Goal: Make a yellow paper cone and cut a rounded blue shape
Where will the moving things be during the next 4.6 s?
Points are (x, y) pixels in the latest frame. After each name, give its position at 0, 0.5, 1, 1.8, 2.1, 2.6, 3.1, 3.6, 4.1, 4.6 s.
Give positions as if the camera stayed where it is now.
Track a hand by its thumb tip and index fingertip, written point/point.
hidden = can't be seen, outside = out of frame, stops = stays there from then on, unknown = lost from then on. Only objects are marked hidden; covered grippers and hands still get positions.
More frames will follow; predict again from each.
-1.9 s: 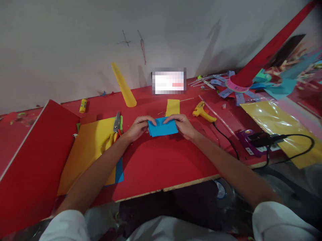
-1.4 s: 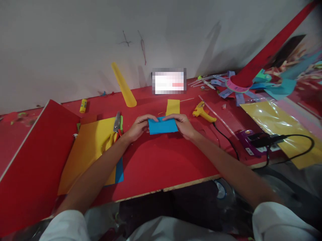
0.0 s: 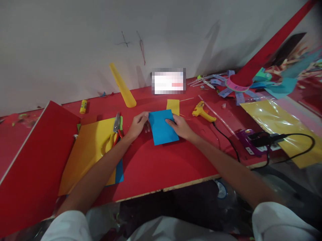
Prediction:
small blue paper sheet: (164, 127) (158, 113) (159, 110) (159, 119) (156, 111) (156, 114) (155, 115) (166, 113) (165, 121) (162, 119)
left hand: (151, 114)/(150, 121) (153, 116)/(148, 127) (157, 122)/(154, 130) (158, 125)/(153, 132) (161, 129)/(155, 133) (155, 133)/(154, 133) (160, 131)/(154, 133) (156, 123)/(158, 119) (161, 131)/(159, 130) (156, 121)/(153, 122)
right hand: (165, 119)/(169, 122) (164, 120)/(167, 126) (166, 116)/(171, 123) (164, 120)/(167, 123) (162, 122)/(166, 125) (159, 127)/(164, 132) (161, 125)/(167, 135) (171, 113)/(173, 117) (168, 115)/(169, 117) (168, 115)/(168, 119)

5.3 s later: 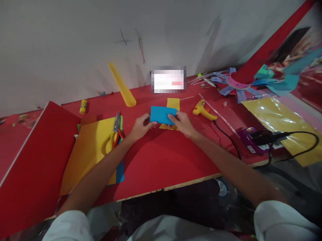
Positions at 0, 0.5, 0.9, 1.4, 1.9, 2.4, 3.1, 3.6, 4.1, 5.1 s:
left hand: (159, 123)/(152, 123) (159, 126)/(153, 124) (159, 125)/(150, 124) (155, 119)/(150, 120) (154, 119)/(153, 113) (157, 123)/(155, 109) (158, 124)/(156, 123) (159, 125)/(153, 127) (158, 123)/(154, 117) (153, 118)/(156, 124)

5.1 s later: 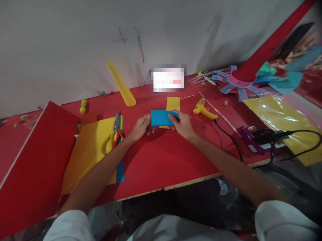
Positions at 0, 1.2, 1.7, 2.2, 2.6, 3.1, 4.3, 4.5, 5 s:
small blue paper sheet: (164, 118) (163, 121) (161, 124) (162, 125) (162, 125) (160, 119) (160, 106) (159, 104) (157, 105)
left hand: (153, 118)/(156, 124) (157, 121)/(151, 128) (157, 121)/(151, 130) (152, 116)/(150, 121) (150, 114)/(151, 117) (146, 111)/(145, 119) (151, 114)/(148, 118) (154, 116)/(150, 121) (150, 113)/(148, 117)
right hand: (167, 114)/(166, 117) (164, 118)/(162, 118) (162, 118)/(161, 118) (162, 118)/(162, 120) (162, 118)/(161, 120) (165, 117)/(172, 122) (168, 114)/(171, 121) (170, 111)/(172, 117) (170, 110)/(172, 118)

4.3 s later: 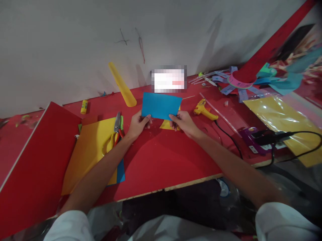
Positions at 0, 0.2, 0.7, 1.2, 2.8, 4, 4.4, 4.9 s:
small blue paper sheet: (161, 106) (159, 105) (158, 106) (160, 106) (158, 119) stops
scissors with yellow and red handles: (116, 133) (116, 133) (116, 133) (116, 133) (116, 132) (135, 119) (147, 123) (149, 128)
left hand: (152, 115)/(149, 118) (154, 117)/(151, 121) (151, 114)/(149, 117) (151, 114)/(149, 118) (111, 140)/(114, 132) (135, 130)/(131, 127) (150, 140)/(147, 134) (155, 142)/(149, 138)
right hand: (168, 114)/(172, 121) (171, 111)/(172, 117) (171, 111)/(172, 118) (170, 112)/(170, 127) (171, 116)/(168, 110) (153, 138)/(147, 134) (151, 142)/(150, 133) (158, 139)/(158, 133)

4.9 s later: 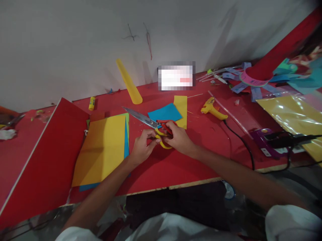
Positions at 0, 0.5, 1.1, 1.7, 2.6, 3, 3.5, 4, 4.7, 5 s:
small blue paper sheet: (165, 114) (165, 114) (164, 115) (164, 113) (164, 112) (166, 112) (164, 116) (162, 112) (146, 100) (144, 66)
scissors with yellow and red handles: (155, 126) (164, 118) (164, 117) (164, 117) (169, 116) (164, 119) (166, 119) (161, 122) (174, 111) (175, 110)
left hand: (160, 140)/(154, 136) (152, 133)/(155, 125) (155, 132)/(156, 125) (154, 125)/(157, 124) (154, 124)/(155, 125) (154, 124)/(156, 124) (156, 125)/(158, 126) (154, 121)/(149, 117) (148, 109)/(144, 109) (142, 82)/(134, 81)
right hand: (163, 137)/(164, 130) (167, 127)/(171, 125) (166, 126)/(171, 124) (166, 126)/(167, 121) (165, 128)/(167, 119) (165, 131)/(164, 119) (168, 129)/(166, 119) (167, 131)/(167, 123) (167, 122)/(175, 122) (174, 120)/(169, 126)

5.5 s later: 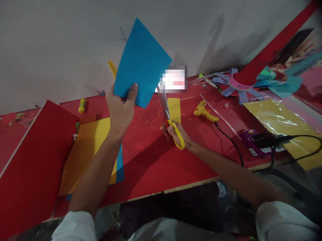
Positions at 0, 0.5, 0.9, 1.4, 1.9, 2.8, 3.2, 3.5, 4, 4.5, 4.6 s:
small blue paper sheet: (141, 64) (151, 76) (152, 75) (152, 73) (154, 73) (154, 74) (150, 70) (153, 72) (155, 74) stops
scissors with yellow and red handles: (168, 116) (170, 115) (171, 115) (171, 115) (171, 115) (170, 115) (170, 115) (173, 115) stops
left hand: (138, 84)/(131, 88) (149, 91)/(142, 88) (156, 100)/(150, 91) (153, 97)/(151, 107) (153, 98)/(151, 107) (155, 98)/(152, 108) (151, 96)/(148, 106) (151, 97)/(148, 106) (155, 97)/(150, 108) (154, 98)/(150, 111) (155, 98)/(151, 111)

